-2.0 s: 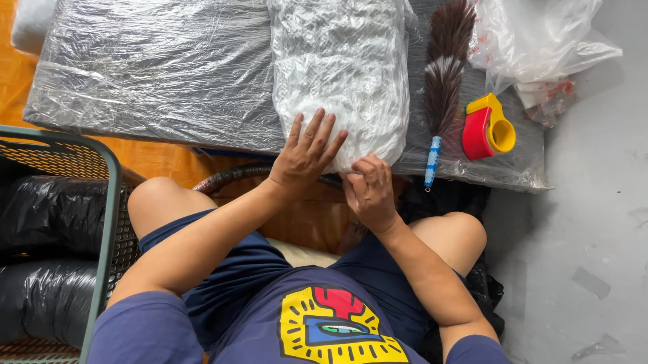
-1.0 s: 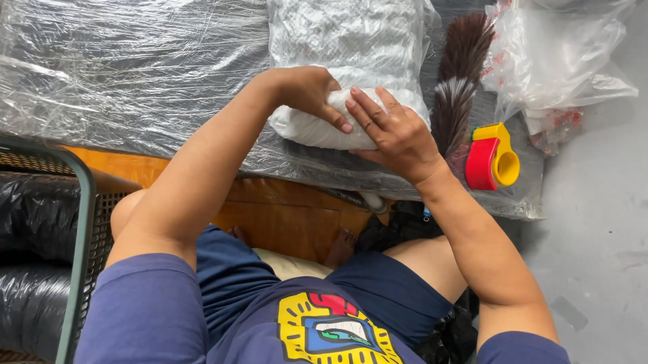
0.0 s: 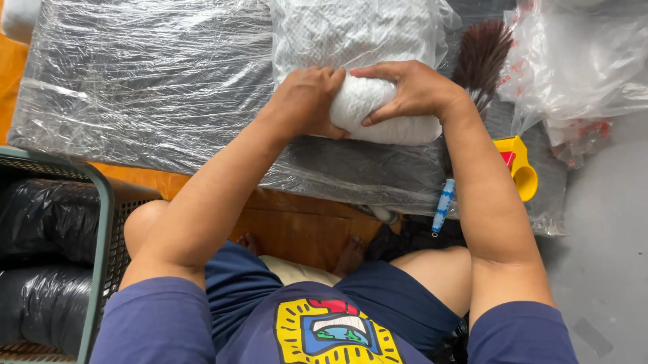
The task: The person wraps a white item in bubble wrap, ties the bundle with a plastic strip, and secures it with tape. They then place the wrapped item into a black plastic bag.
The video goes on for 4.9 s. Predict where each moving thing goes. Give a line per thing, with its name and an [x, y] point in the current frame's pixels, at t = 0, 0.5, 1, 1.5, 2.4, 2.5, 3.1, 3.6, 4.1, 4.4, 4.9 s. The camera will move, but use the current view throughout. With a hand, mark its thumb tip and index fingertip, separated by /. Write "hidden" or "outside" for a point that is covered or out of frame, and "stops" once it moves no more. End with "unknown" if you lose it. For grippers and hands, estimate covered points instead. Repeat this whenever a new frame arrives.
white pillow in clear plastic wrap: [359, 69] [356, 66] [337, 128] [340, 104] [347, 95] [347, 92] [350, 72] [356, 51] [358, 39] [357, 36] [349, 49]
left hand: [345, 139]/[337, 85] [341, 136]/[328, 87] [328, 210]/[311, 156] [334, 147]/[314, 133] [348, 164]/[354, 88] [346, 164]/[351, 90] [362, 97]/[334, 73] [374, 39]/outside outside outside [378, 4]/outside
right hand: [367, 127]/[351, 73] [366, 142]/[377, 79] [353, 217]/[370, 158] [364, 167]/[365, 112] [367, 135]/[366, 94] [364, 136]/[375, 83] [374, 108]/[377, 42] [377, 44]/[383, 14] outside outside outside

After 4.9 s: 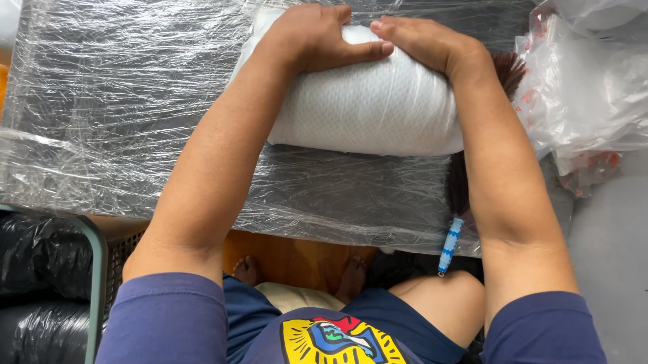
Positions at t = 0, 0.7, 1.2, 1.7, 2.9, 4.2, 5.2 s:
white pillow in clear plastic wrap: [356, 91] [366, 177] [370, 195] [363, 210] [384, 191] [389, 193] [387, 213]
red and yellow tape dispenser: [525, 219] [525, 219] [525, 219] [525, 219] [525, 219] [525, 219] [518, 204]
left hand: [390, 53]/[343, 29] [356, 252]/[385, 166] [346, 246]/[373, 155] [335, 243]/[359, 181] [363, 229]/[394, 182] [376, 205]/[392, 184] [366, 230]/[391, 214]
right hand: [373, 26]/[376, 35] [357, 219]/[387, 175] [353, 240]/[385, 207] [365, 247]/[395, 164] [375, 243]/[400, 190] [385, 226]/[400, 190] [489, 223]/[526, 214]

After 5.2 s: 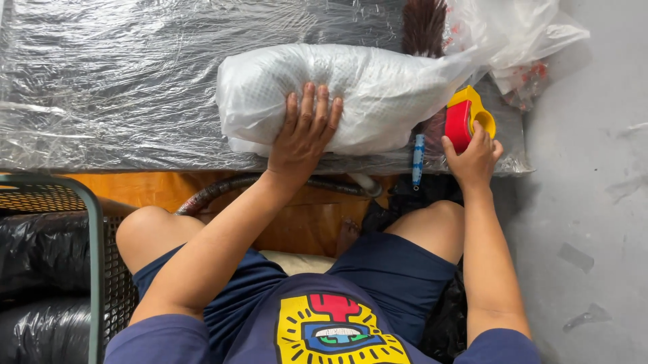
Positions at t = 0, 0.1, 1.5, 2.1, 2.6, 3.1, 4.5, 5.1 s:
white pillow in clear plastic wrap: [339, 98] [338, 100] [303, 99] [302, 99] [315, 81] [325, 83] [345, 129] [346, 139]
red and yellow tape dispenser: [468, 118] [468, 117] [346, 70] [337, 79] [338, 115] [347, 196] [350, 217] [347, 221]
left hand: [326, 121]/[342, 97] [326, 123]/[341, 100] [325, 127]/[336, 104] [324, 122]/[326, 94] [324, 100]/[327, 75] [324, 108]/[327, 65] [341, 153]/[350, 102] [342, 174]/[350, 113]
right hand: [446, 138]/[475, 122] [448, 137]/[478, 120] [338, 25]/[333, 51] [331, 48]/[324, 65] [337, 108]/[343, 113] [348, 215]/[354, 205] [354, 233]/[349, 227] [350, 236]/[349, 223]

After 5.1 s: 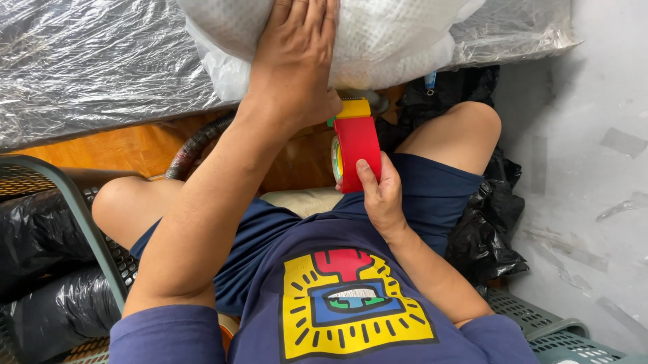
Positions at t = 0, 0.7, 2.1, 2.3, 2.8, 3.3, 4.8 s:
white pillow in clear plastic wrap: [336, 35] [332, 47] [344, 13] [354, 7] [362, 4] [354, 8] outside
red and yellow tape dispenser: [354, 146] [354, 148] [528, 77] outside outside stops
left hand: [338, 87]/outside [346, 91]/[336, 5] [346, 73]/outside [349, 90]/outside [353, 83]/outside [348, 85]/outside [307, 1]/[221, 32]
right hand: [360, 163]/[356, 148] [356, 164]/[354, 157] [526, 89]/[529, 89] [515, 18]/[532, 26] outside outside outside

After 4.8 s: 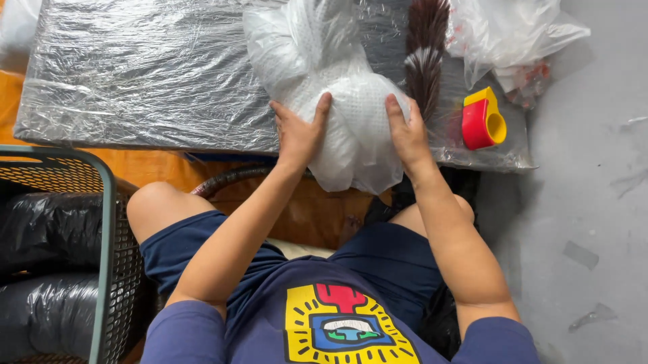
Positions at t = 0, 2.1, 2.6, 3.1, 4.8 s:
white pillow in clear plastic wrap: [332, 91] hidden [352, 108] [331, 101] [337, 107]
right hand: [390, 89]/[393, 92] [446, 277]/[455, 279] [488, 148]/[470, 136] [367, 67]/[354, 65] [446, 242]/[449, 245]

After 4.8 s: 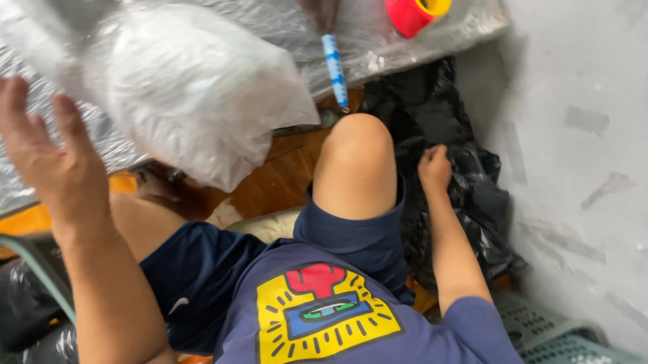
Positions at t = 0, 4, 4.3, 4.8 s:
black plastic bag: [461, 192] hidden outside outside
left hand: [60, 101]/[16, 82] outside outside outside

